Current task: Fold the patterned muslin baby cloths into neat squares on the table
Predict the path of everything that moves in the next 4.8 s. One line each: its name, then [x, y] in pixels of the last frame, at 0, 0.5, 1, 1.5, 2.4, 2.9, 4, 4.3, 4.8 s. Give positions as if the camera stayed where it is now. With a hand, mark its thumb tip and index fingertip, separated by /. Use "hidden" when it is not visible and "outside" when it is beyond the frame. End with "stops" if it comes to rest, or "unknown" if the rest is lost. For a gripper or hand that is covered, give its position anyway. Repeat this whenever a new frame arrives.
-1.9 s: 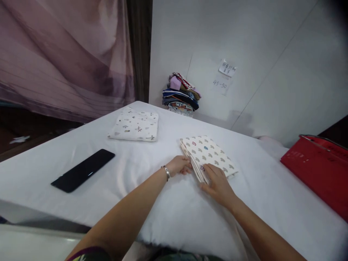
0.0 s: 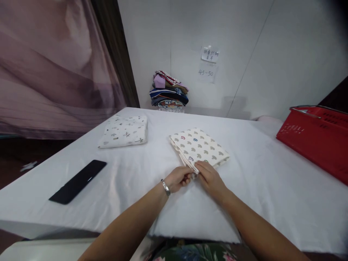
left hand: [195, 169]/[191, 174] [193, 169]/[187, 174] [194, 166]/[191, 170] [191, 165]/[187, 170] [190, 166]/[188, 167] [187, 156]/[188, 164] [192, 157]/[189, 161] [189, 161]/[188, 162] [181, 151]/[180, 157]
right hand: [199, 175]/[193, 165] [202, 167]/[198, 160] [197, 173]/[194, 161] [203, 163]/[200, 156] [201, 173]/[193, 165] [200, 177]/[189, 171] [199, 143]/[201, 137] [192, 137]/[194, 131] [186, 145]/[186, 148]

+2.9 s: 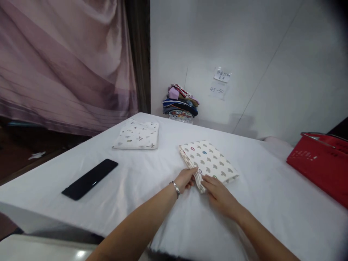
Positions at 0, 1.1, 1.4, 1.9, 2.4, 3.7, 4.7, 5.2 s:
cream mushroom-print muslin cloth: [208, 162] [203, 164] [204, 165] [205, 161] [206, 161] [206, 164] [225, 171] [228, 167]
left hand: [198, 167]/[197, 176] [202, 169]/[198, 173] [198, 173]/[197, 174] [191, 161]/[190, 167] [191, 165]/[190, 167] [190, 157]/[188, 161] [196, 165]/[195, 165] [200, 163]/[198, 161]
right hand: [211, 191]/[199, 183] [209, 156]/[211, 150] [202, 149]/[204, 143] [197, 156]/[197, 159] [194, 163]/[194, 165] [224, 162]/[227, 159] [238, 160]/[240, 156] [207, 171]/[204, 156]

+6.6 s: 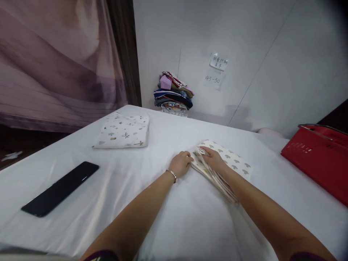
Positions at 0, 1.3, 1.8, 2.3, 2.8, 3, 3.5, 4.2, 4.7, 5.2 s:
cream mushroom-print muslin cloth: [224, 165] [220, 164] [219, 166] [214, 164] [184, 158] stops
left hand: [189, 162]/[194, 161] [190, 159]/[189, 161] [195, 153]/[190, 156] unknown
right hand: [203, 155]/[199, 147] [200, 161]/[197, 156] [247, 170]/[253, 165] [240, 168]/[248, 160] [207, 159]/[217, 151] [211, 161]/[219, 157] [213, 167]/[216, 160] [209, 177]/[207, 182] [207, 185]/[205, 177] [210, 184]/[206, 181]

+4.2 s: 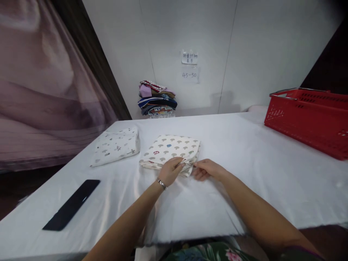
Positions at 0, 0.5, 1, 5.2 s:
left hand: [184, 164]/[186, 164] [184, 164]/[186, 165] [189, 176]/[191, 162] unknown
right hand: [194, 162]/[193, 167] [192, 169]/[191, 163] [197, 168]/[193, 167] [198, 141]/[200, 142]

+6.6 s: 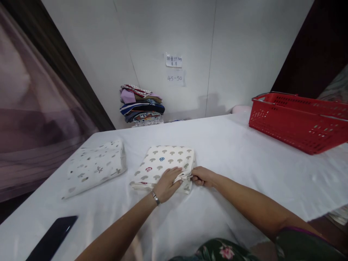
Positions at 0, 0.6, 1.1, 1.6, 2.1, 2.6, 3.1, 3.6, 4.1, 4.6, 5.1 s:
cream mushroom-print muslin cloth: [166, 166] [165, 167] [165, 168] [166, 171] [168, 172] [170, 173] [185, 162] stops
left hand: [181, 180]/[185, 171] [182, 184]/[186, 175] [185, 193]/[184, 175] [171, 190]/[169, 175] [154, 177]/[152, 170] [142, 171]/[140, 175] [170, 175]/[168, 178] [159, 175]/[163, 179] [157, 158]/[158, 152] [153, 157]/[156, 154] [154, 157]/[156, 154]
right hand: [188, 175]/[192, 176] [188, 182]/[192, 184] [191, 165]/[187, 159] [179, 183]/[176, 169] [178, 195]/[172, 181] [185, 155]/[186, 147] [187, 141]/[184, 134] [159, 166]/[160, 163] [172, 175]/[174, 163] [174, 177]/[174, 164] [166, 184]/[162, 171]

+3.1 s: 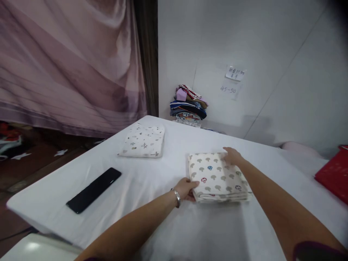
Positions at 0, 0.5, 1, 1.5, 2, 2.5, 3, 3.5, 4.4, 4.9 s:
left hand: [201, 182]/[195, 183] [190, 175]/[191, 181] [190, 157]/[192, 152] [186, 155]/[189, 153] [187, 155]/[189, 153] [199, 203]/[201, 189] [196, 191]/[202, 184] [193, 200]/[198, 188] [205, 199]/[205, 195] [206, 196]/[204, 196]
right hand: [225, 156]/[223, 147] [193, 167]/[193, 164] [202, 183]/[206, 171] [202, 185]/[205, 172] [195, 189]/[194, 174] [224, 207]/[221, 190] [244, 195]/[237, 182] [242, 207]/[233, 189] [234, 204]/[228, 199] [236, 202]/[228, 199]

